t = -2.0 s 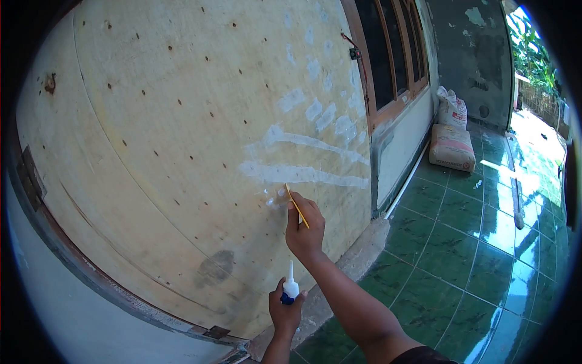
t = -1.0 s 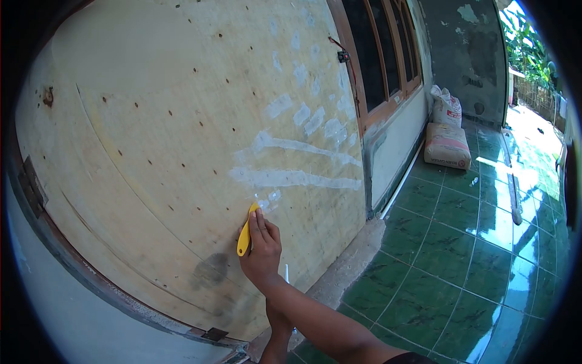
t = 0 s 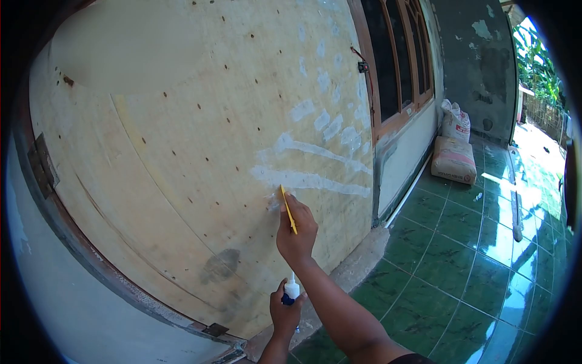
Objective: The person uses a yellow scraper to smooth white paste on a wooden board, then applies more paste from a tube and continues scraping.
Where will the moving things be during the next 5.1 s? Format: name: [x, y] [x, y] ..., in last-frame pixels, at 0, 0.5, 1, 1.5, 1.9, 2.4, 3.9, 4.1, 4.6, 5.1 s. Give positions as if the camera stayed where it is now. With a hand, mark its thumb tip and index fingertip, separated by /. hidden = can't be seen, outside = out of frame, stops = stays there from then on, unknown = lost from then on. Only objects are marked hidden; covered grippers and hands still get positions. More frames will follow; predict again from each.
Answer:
yellow plastic scraper: [288, 211] [292, 213] [259, 229] [346, 217] [337, 245] [342, 199] [315, 212] [335, 191] [276, 219] [299, 226]
white and blue paste tube with nozzle: [291, 291] [288, 292] [284, 301] [307, 293] [312, 263] [328, 219] [316, 231] [326, 264] [301, 298] [304, 302]
left hand: [305, 295]/[286, 282] [302, 295]/[283, 282] [296, 292]/[283, 282] [304, 278]/[311, 283] [301, 249]/[316, 252] [324, 216]/[331, 214] [307, 220]/[323, 222] [315, 243]/[323, 246] [298, 280]/[303, 281] [301, 286]/[304, 287]
right hand: [282, 208]/[286, 194] [286, 212]/[289, 199] [257, 229]/[256, 213] [338, 217]/[335, 217] [335, 242]/[330, 236] [337, 203]/[338, 196] [315, 214]/[318, 203] [324, 193]/[322, 187] [274, 215]/[272, 202] [291, 219]/[292, 208]

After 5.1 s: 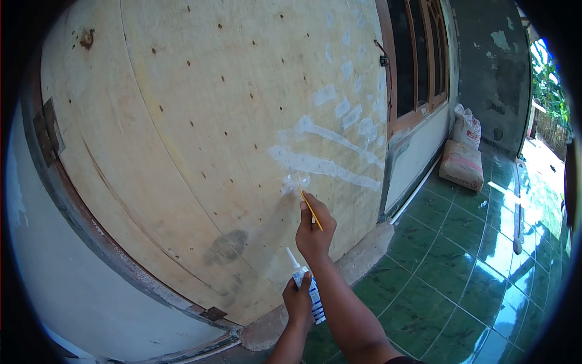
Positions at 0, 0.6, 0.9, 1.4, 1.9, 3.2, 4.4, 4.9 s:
yellow plastic scraper: [312, 211] [281, 222] [291, 214] [299, 198] [324, 190] [307, 211] [280, 225] [271, 251]
white and blue paste tube with nozzle: [308, 290] [298, 288] [294, 286] [300, 296] [306, 297] [296, 289] [310, 294] [312, 304]
left hand: [307, 274]/[310, 275] [306, 281]/[308, 283] [304, 280]/[306, 282] [306, 283]/[307, 285] [304, 283]/[307, 284] [309, 286]/[310, 288] [307, 287]/[305, 291] [310, 288]/[310, 294]
right hand: [305, 203]/[307, 192] [287, 216]/[291, 201] [288, 210]/[290, 197] [297, 199]/[309, 182] [317, 191]/[320, 182] [298, 205]/[300, 193] [271, 220]/[271, 207] [269, 237]/[271, 224]

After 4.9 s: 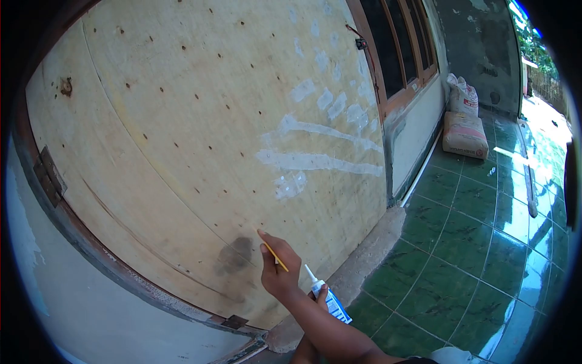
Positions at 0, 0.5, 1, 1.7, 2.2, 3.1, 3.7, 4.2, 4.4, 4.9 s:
yellow plastic scraper: [274, 253] [281, 215] [290, 196] [232, 226] [276, 216] [237, 234] [197, 323] [216, 324] [282, 311] [369, 293]
white and blue paste tube with nozzle: [328, 299] [332, 293] [338, 295] [327, 292] [330, 288] [335, 294] [342, 302] [344, 287] [340, 289] [354, 295]
left hand: [324, 284]/[326, 290] [330, 288]/[333, 292] [327, 291]/[331, 294] [326, 289]/[331, 293] [328, 289]/[333, 291] [333, 292]/[333, 294] [340, 284]/[341, 286] [340, 277]/[347, 285] [338, 284]/[339, 288] [353, 278]/[353, 282]
right hand: [270, 240]/[270, 227] [277, 206]/[278, 193] [278, 197]/[286, 180] [247, 225]/[246, 201] [277, 212]/[281, 195] [246, 232]/[241, 213] [202, 326]/[188, 309] [218, 343]/[211, 335] [280, 327]/[275, 322] [359, 291]/[363, 302]

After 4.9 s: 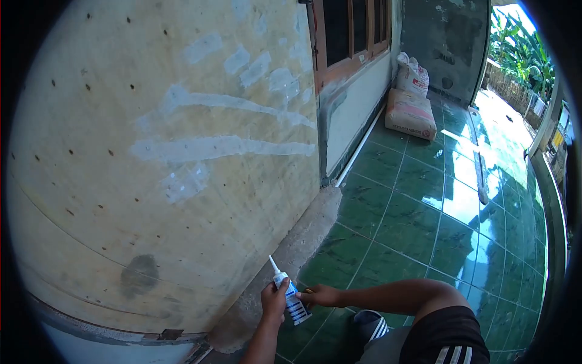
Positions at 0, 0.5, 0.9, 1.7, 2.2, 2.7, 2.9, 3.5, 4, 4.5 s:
yellow plastic scraper: [306, 292] [314, 240] [332, 215] [341, 195] [340, 196] [340, 197] [338, 198] [336, 198] [338, 195] [333, 199]
white and blue paste tube with nozzle: [290, 297] [309, 246] [323, 222] [335, 203] [335, 204] [335, 204] [333, 205] [331, 205] [333, 203] [327, 207]
left hand: [285, 278]/[287, 280] [305, 225]/[307, 231] [318, 206]/[320, 210] [329, 189]/[332, 193] [329, 189]/[332, 194] [328, 189]/[332, 195] [325, 191]/[330, 195] [324, 189]/[328, 196] [323, 188]/[328, 194] [317, 192]/[324, 199]
right hand: [295, 293]/[301, 301] [310, 236]/[305, 241] [326, 210]/[321, 219] [335, 193]/[334, 198] [335, 194]/[334, 199] [334, 196]/[333, 199] [333, 196]/[332, 199] [331, 197]/[329, 199] [332, 194]/[332, 198] [328, 198]/[326, 200]

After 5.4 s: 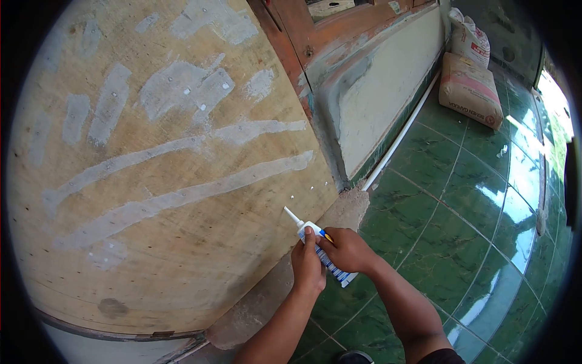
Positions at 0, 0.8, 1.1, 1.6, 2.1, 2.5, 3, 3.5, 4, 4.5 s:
yellow plastic scraper: [328, 238] [315, 245] [314, 246] [303, 258] [296, 255] [294, 256] [271, 271] [267, 270] [264, 285] [232, 293]
white and blue paste tube with nozzle: [323, 252] [305, 258] [304, 260] [294, 271] [287, 270] [286, 271] [263, 286] [259, 287] [262, 303] [239, 308]
left hand: [305, 228]/[319, 233] [291, 233]/[302, 239] [290, 233]/[301, 238] [273, 246]/[290, 247] [268, 243]/[284, 248] [267, 242]/[283, 249] [233, 261]/[259, 260] [232, 259]/[255, 262] [227, 275]/[257, 282] [211, 275]/[235, 271]
right hand: [318, 239]/[324, 242] [301, 246]/[303, 245] [299, 246]/[304, 250] [287, 257]/[296, 262] [279, 255]/[293, 262] [277, 255]/[290, 264] [250, 272]/[262, 270] [248, 270]/[264, 274] [241, 286]/[262, 287] [209, 292]/[232, 284]

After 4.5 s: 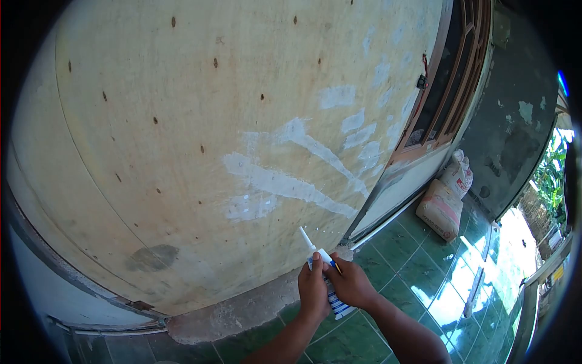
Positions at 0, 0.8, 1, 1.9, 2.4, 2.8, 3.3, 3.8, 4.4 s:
yellow plastic scraper: [337, 268] [330, 266] [330, 265] [329, 266] [322, 268] [320, 268] [323, 263] [364, 273] [352, 250]
white and blue paste tube with nozzle: [329, 281] [319, 277] [320, 277] [319, 277] [311, 277] [309, 277] [314, 281] [314, 294] [325, 310]
left hand: [312, 256]/[324, 259] [307, 253]/[318, 262] [307, 253]/[319, 260] [305, 254]/[317, 258] [294, 255]/[308, 262] [294, 255]/[307, 262] [294, 253]/[309, 258] [309, 272]/[309, 277] [333, 291]/[328, 293]
right hand: [324, 264]/[327, 265] [318, 261]/[321, 263] [318, 261]/[323, 266] [315, 264]/[319, 262] [306, 265]/[309, 260] [305, 264]/[308, 261] [307, 261]/[313, 270] [361, 246]/[359, 261] [351, 249]/[350, 248]

